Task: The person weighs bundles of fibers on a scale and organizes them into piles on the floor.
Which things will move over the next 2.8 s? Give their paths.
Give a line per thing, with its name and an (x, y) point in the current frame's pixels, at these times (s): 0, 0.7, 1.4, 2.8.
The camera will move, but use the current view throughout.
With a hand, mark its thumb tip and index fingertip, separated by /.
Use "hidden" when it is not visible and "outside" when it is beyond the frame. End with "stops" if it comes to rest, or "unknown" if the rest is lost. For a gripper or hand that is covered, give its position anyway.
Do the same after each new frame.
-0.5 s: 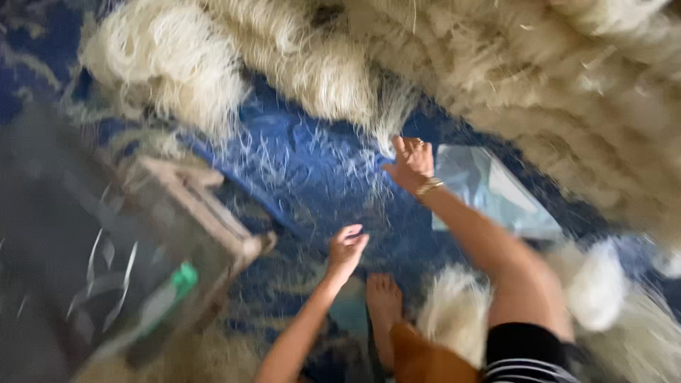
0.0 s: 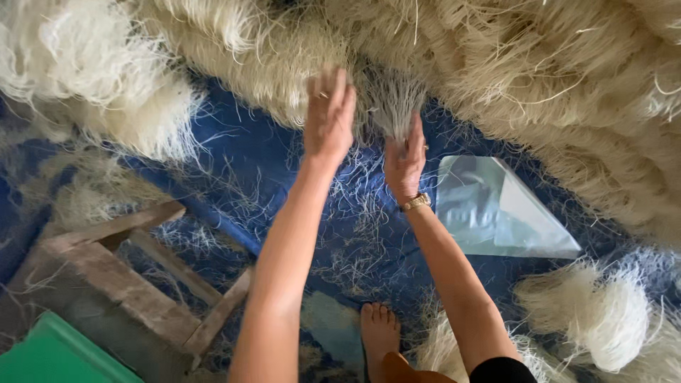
small bundle of pale fibers: (396, 102) (377, 96) (391, 102) (372, 102)
left hand: (334, 119)/(352, 94) (317, 122)/(342, 90) (328, 135)/(338, 124) (314, 144)/(319, 142)
right hand: (387, 140)/(411, 115) (362, 132)/(386, 95) (389, 133)/(415, 98) (365, 133)/(392, 88)

